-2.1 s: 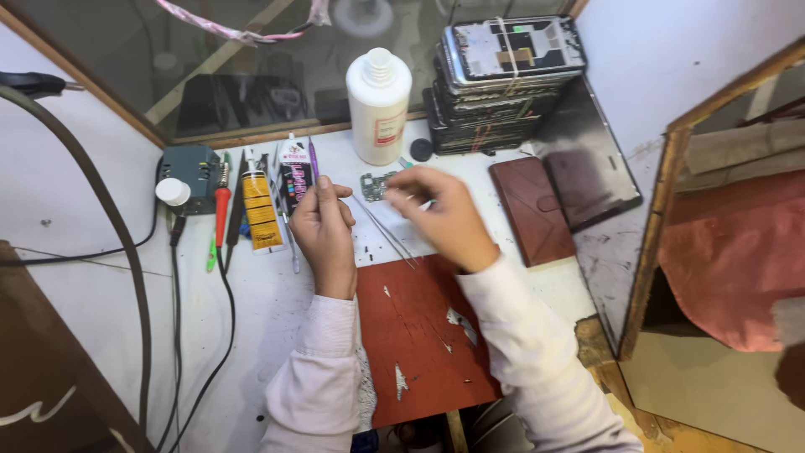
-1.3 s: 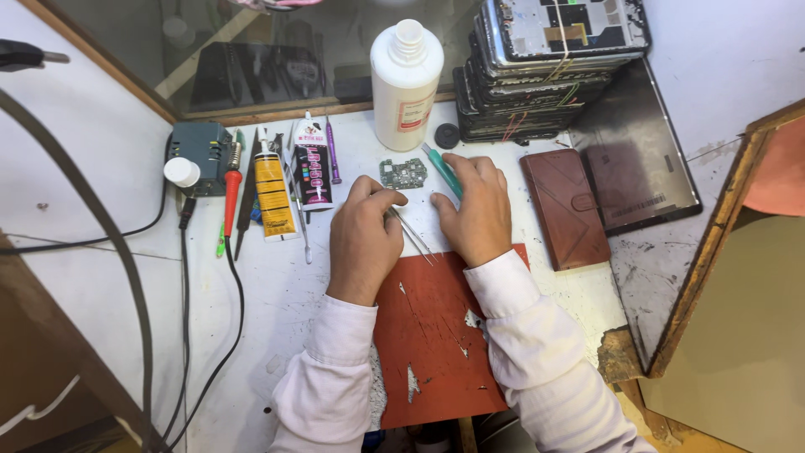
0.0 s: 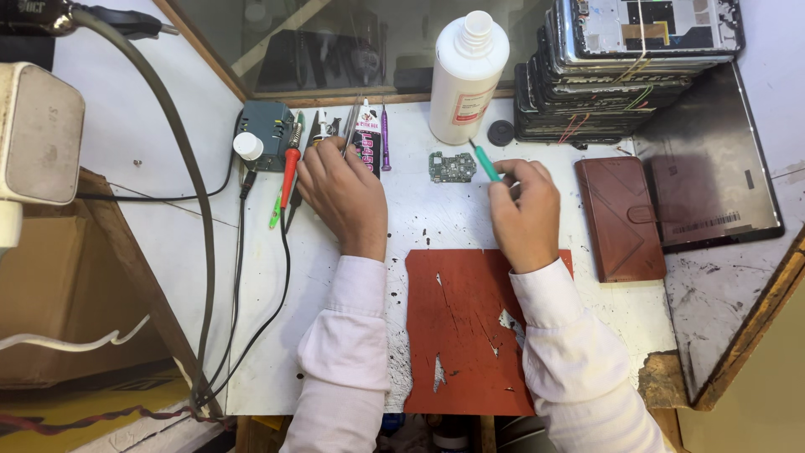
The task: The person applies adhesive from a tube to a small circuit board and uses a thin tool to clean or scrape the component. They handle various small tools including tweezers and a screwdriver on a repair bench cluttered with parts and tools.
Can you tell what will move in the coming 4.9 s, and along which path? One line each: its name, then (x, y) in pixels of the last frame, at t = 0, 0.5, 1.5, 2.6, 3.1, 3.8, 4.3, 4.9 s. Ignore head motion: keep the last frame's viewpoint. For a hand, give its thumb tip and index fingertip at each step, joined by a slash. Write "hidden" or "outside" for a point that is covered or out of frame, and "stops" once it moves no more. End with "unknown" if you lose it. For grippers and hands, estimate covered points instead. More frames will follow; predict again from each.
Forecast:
metal tweezers: (351, 128) (381, 125) (510, 148) (472, 195) (470, 181) (478, 182) stops
teal screwdriver: (487, 165) (466, 168) (395, 136) stops
black, pink and white glue tube: (367, 145) (367, 145) (363, 145) (445, 196) (424, 196) (423, 196) (434, 196) (428, 180)
left hand: (351, 146)/(342, 145) (374, 151)/(366, 148) (376, 164)/(350, 146) (444, 175)/(444, 162) (420, 164)/(417, 146) (418, 165)/(410, 141) (434, 170)/(437, 169) (433, 177)/(425, 147)
right hand: (501, 186)/(495, 173) (473, 185)/(471, 155) (496, 164)/(476, 166) (450, 199)/(452, 197) (456, 182)/(463, 165) (469, 178)/(471, 174) (463, 184)/(468, 168) (467, 181)/(474, 167)

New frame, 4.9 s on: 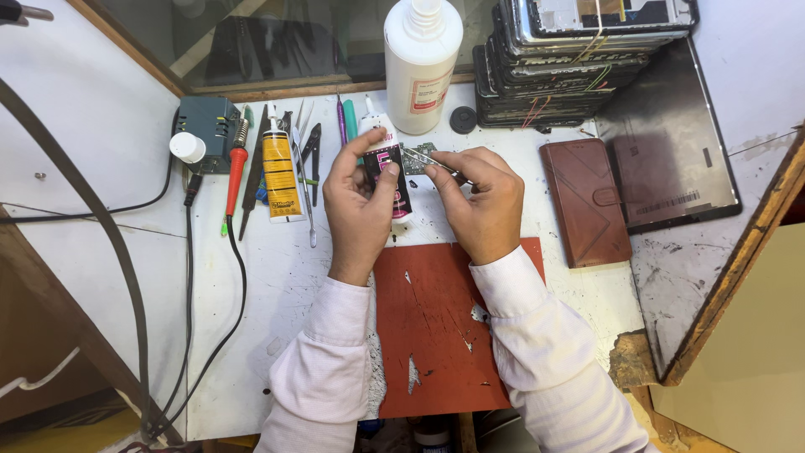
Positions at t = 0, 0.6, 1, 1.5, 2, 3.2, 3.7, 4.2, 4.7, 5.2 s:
metal tweezers: (439, 167) (430, 180) (426, 180) (428, 181) (437, 175) (425, 176) (429, 177) (427, 179) (426, 187) (432, 188)
black, pink and white glue tube: (387, 170) (398, 169) (400, 169) (401, 171) (395, 166) (382, 165) (388, 165) (389, 167) (391, 182) (402, 188)
left hand: (394, 166)/(383, 134) (404, 172)/(392, 139) (408, 173)/(394, 140) (410, 173)/(395, 139) (403, 156)/(373, 139) (385, 178)/(385, 159) (388, 177)/(395, 159) (388, 180)/(398, 160) (390, 180)/(396, 168) (388, 185)/(399, 171)
right hand: (429, 168)/(435, 153) (424, 188)/(427, 170) (426, 193)/(421, 168) (424, 192)/(423, 170) (420, 177)/(419, 157) (410, 189)/(419, 187) (411, 190)/(419, 178) (410, 193)/(419, 182) (411, 196)/(418, 185) (409, 195)/(415, 189)

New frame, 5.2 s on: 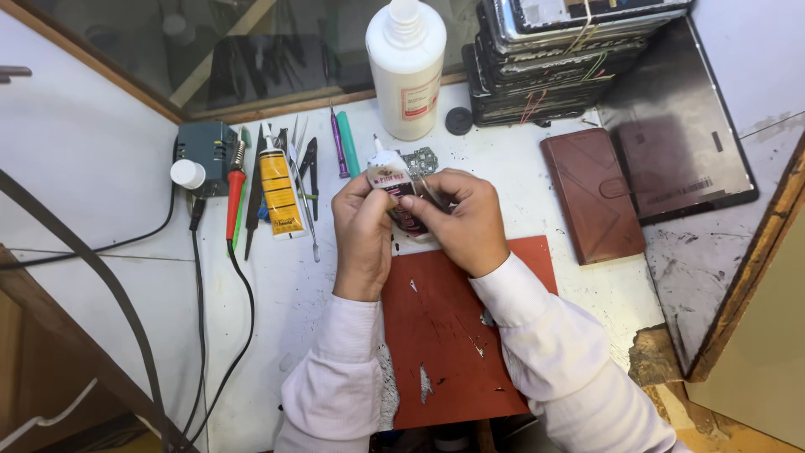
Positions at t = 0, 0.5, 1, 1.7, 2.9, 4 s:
left hand: (386, 193)/(396, 178) (393, 191)/(397, 177) (387, 194)/(395, 182) (392, 193)/(397, 184) (390, 175)/(386, 155) (390, 175)/(387, 153)
right hand: (407, 202)/(413, 195) (406, 207)/(413, 200) (404, 207)/(410, 202) (405, 211)/(411, 205) (416, 183)/(418, 161) (421, 183)/(423, 177)

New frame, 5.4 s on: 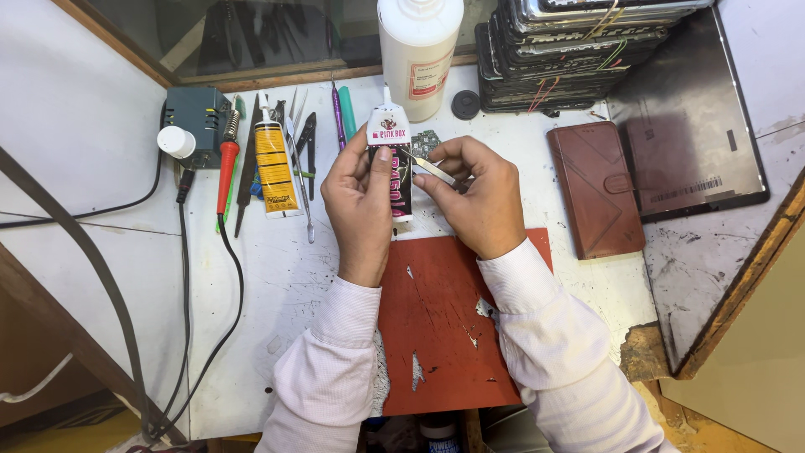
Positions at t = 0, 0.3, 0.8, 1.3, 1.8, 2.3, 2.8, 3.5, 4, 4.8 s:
black, pink and white glue tube: (394, 164) (393, 162) (393, 161) (396, 161) (397, 158) (411, 162) (407, 159) (401, 156) (398, 158) (311, 128)
left hand: (386, 151)/(372, 123) (385, 149)/(374, 124) (385, 148)/(372, 124) (390, 149)/(377, 124) (394, 147)/(385, 129) (385, 148)/(380, 140) (372, 154)/(367, 151) (361, 149)/(340, 134) (366, 155)/(330, 127) (307, 150)/(283, 123)
right hand: (422, 178)/(435, 162) (424, 171)/(430, 161) (419, 185)/(429, 173) (417, 181)/(429, 181) (423, 171)/(426, 174) (424, 174)/(427, 168) (411, 175)/(420, 170) (419, 158)/(426, 171) (412, 160)/(420, 173) (430, 163)/(427, 166)

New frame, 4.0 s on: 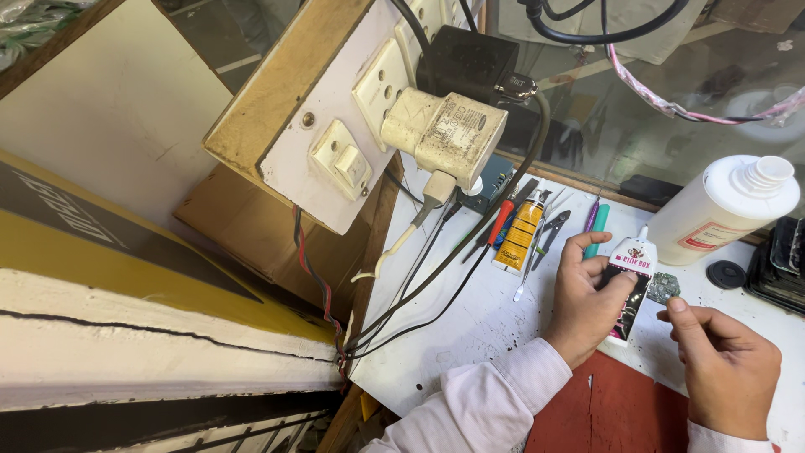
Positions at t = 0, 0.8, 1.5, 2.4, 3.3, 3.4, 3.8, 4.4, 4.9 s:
metal tweezers: hidden hidden hidden (712, 320) (775, 325) (775, 327) (785, 331) (797, 338) (777, 319)
black, pink and white glue tube: (628, 289) (569, 224) (574, 231) stops
left hand: (632, 274)/(609, 237) (575, 241)/(573, 214) (665, 299)/(678, 286) (631, 276)/(639, 279) (675, 330)/(671, 331) (675, 330)/(669, 335) (677, 328)/(689, 322) (682, 326)/(693, 329) (671, 337)/(685, 347)
right hand: (674, 303)/(668, 317) (691, 316)/(679, 316) (678, 314)/(679, 309) (756, 320)/(739, 311) (739, 314)/(713, 318) (737, 315)/(712, 318) (740, 317)/(715, 318) (733, 318)/(717, 319) (708, 318)/(695, 324)

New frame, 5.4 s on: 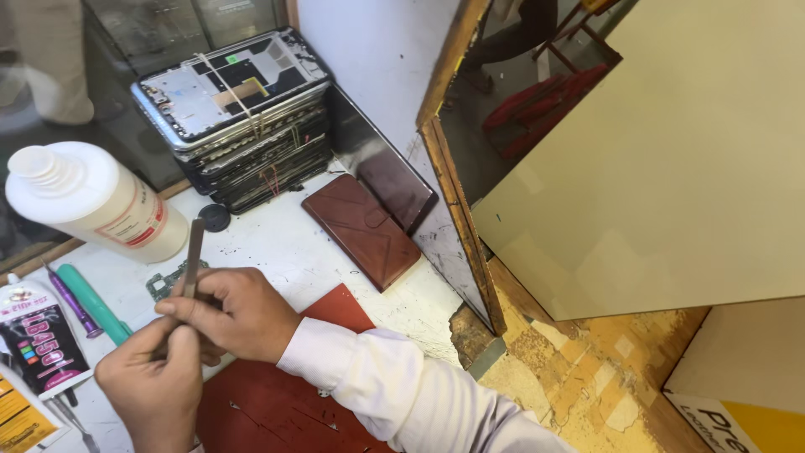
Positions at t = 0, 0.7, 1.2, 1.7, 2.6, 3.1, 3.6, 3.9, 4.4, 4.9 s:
metal tweezers: (192, 267) (213, 258) (214, 260) (236, 265) (252, 255) (243, 256) (244, 260) (240, 257) (256, 254) (237, 258)
left hand: (183, 330)/(199, 315) (192, 320)/(196, 304) (193, 323)/(195, 313) (205, 328)/(203, 325) (191, 334)/(199, 313) (209, 325)/(210, 311) (213, 332)/(215, 327) (209, 332)/(215, 335) (199, 327)/(218, 316) (208, 331)/(218, 320)
right hand: (169, 310)/(176, 315) (188, 282)/(192, 293) (188, 285)/(193, 300) (201, 292)/(201, 308) (223, 271)/(219, 289) (212, 280)/(218, 295) (202, 289)/(218, 304) (207, 283)/(219, 299) (227, 270)/(224, 287) (207, 286)/(211, 303)

